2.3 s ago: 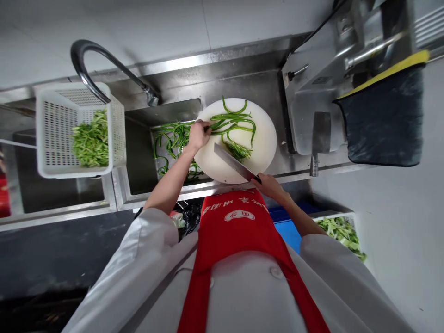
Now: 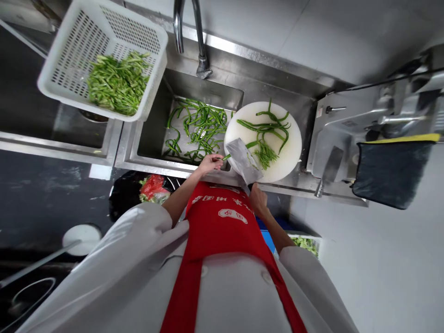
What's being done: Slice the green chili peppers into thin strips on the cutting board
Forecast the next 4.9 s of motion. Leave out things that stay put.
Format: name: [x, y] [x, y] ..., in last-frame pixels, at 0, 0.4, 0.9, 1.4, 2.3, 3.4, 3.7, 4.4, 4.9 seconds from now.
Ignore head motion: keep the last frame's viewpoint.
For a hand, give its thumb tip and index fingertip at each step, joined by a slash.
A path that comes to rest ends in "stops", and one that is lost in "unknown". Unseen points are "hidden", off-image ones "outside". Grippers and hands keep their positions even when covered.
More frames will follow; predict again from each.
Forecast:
steel cleaver with black handle: [244, 162] [243, 158] [259, 164] [263, 161] [259, 155] [257, 146] [252, 145] [262, 151] [257, 153]
long green chili pepper: [228, 155] [225, 153] [216, 142] [249, 151] [243, 146] [243, 143] [240, 143] [247, 145] [244, 145]
left hand: [225, 160]/[223, 157] [220, 159]/[217, 158] [193, 139]/[194, 141] [241, 144]/[241, 140] [255, 160]/[255, 159] [249, 154]/[249, 153] [248, 154]/[250, 153] [251, 155]/[251, 155] [252, 157]/[252, 156]
right hand: [252, 191]/[253, 186] [253, 189]/[253, 184] [267, 195]/[268, 198] [274, 186]/[275, 185] [272, 177]/[275, 178] [270, 168]/[272, 169] [265, 168]/[267, 170] [274, 173]/[276, 175] [268, 172]/[271, 174]

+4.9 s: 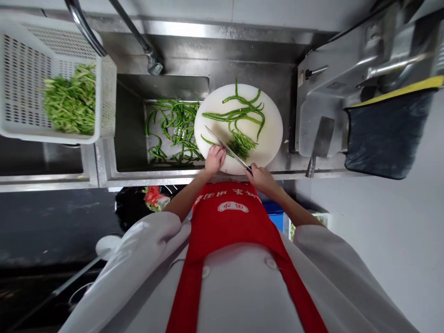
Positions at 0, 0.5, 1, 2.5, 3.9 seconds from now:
steel cleaver with black handle: [228, 149] [222, 143] [217, 144] [219, 141] [232, 140]
long green chili pepper: [211, 143] [209, 143] [206, 141] [212, 141] [231, 149]
left hand: [226, 153]/[227, 152] [221, 151]/[224, 150] [218, 150]/[222, 149] [216, 148]/[219, 147] [205, 129]/[206, 129]
right hand: [242, 167]/[248, 167] [239, 164]/[244, 164] [236, 166]/[242, 165] [236, 162]/[240, 163] [248, 162]/[252, 164]

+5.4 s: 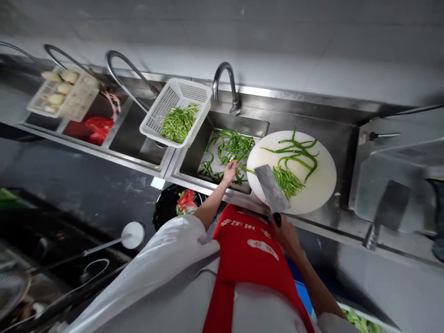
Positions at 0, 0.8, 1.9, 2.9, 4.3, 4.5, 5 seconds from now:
steel cleaver with black handle: [272, 190] [262, 182] [266, 186] [273, 184] [265, 172] stops
long green chili pepper: hidden [245, 175] [247, 173] [260, 175] [257, 174] stops
right hand: [270, 217]/[274, 217] [261, 211]/[267, 214] [273, 213]/[276, 215] [288, 210]/[292, 210] [280, 199]/[284, 200] stops

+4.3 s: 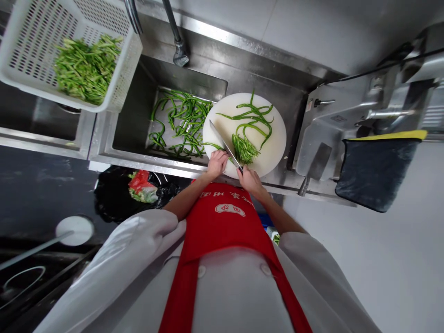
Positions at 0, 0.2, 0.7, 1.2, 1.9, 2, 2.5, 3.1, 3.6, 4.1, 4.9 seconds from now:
steel cleaver with black handle: [225, 145] [227, 148] [226, 146] [224, 141] [231, 151] [225, 157] [221, 151] [223, 154] [237, 147] [262, 146] [265, 149]
long green chili pepper: [218, 148] [217, 148] [216, 148] [215, 148] [224, 155] [220, 155] [218, 153] [219, 155] [233, 158] hidden hidden
left hand: [228, 159]/[231, 158] [227, 159]/[230, 158] [220, 152]/[222, 151] [221, 152]/[223, 151] [221, 155]/[223, 154] [221, 156]/[223, 155] [219, 155]/[221, 154] [221, 157]/[223, 157] [224, 158]/[227, 157] [226, 160]/[229, 157] [232, 155]/[235, 152]
right hand: [240, 172]/[245, 172] [239, 171]/[244, 171] [240, 172]/[246, 170] [237, 165]/[243, 165] [243, 176]/[248, 176] [239, 179]/[244, 178] [236, 173]/[240, 173] [238, 177]/[242, 177] [249, 169]/[251, 173] [266, 174]/[266, 181] [268, 178]/[268, 185]

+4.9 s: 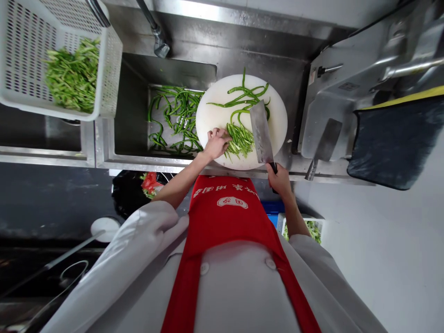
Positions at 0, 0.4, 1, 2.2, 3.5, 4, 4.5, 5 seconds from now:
steel cleaver with black handle: [262, 134] [266, 134] [264, 135] [265, 132] [272, 134] [275, 136] [272, 135] [237, 148]
small green chili scrap: hidden hidden hidden [213, 145] hidden [227, 147] [182, 161] hidden
left hand: [228, 145]/[231, 142] [228, 154]/[230, 148] [233, 154]/[235, 153] [148, 177]/[146, 177] [225, 149]/[232, 145] [223, 151]/[230, 150] [172, 167]/[177, 163] [148, 168]/[149, 167]
right hand: [268, 165]/[269, 173] [270, 166]/[271, 174] [269, 166]/[270, 174] [271, 163]/[272, 172] [275, 165]/[277, 175] [277, 167]/[277, 176] [276, 166]/[277, 175] [260, 172]/[266, 171]

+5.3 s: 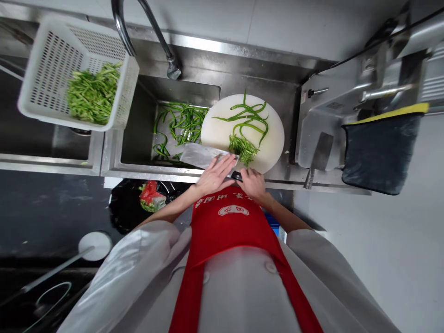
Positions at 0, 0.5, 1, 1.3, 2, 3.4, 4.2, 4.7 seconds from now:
steel cleaver with black handle: [207, 158] [240, 154] [278, 175] [270, 170] [249, 171] [248, 163] [254, 176] [252, 173]
pile of sliced green chili strips: [243, 149] [243, 149] [255, 147] [261, 149] [257, 146] hidden hidden hidden
left hand: [231, 181]/[235, 164] [163, 155]/[161, 150] [243, 146]/[242, 139] [256, 157]/[253, 149] [253, 152]/[244, 142] [190, 151]/[195, 151] [90, 114]/[94, 113] [227, 145]/[229, 144]
right hand: [237, 180]/[241, 174] [258, 182]/[261, 182] [284, 199]/[282, 207] [278, 194]/[277, 202] [257, 190]/[257, 197] [243, 189]/[243, 201] [247, 202]/[249, 213] [245, 202]/[248, 212]

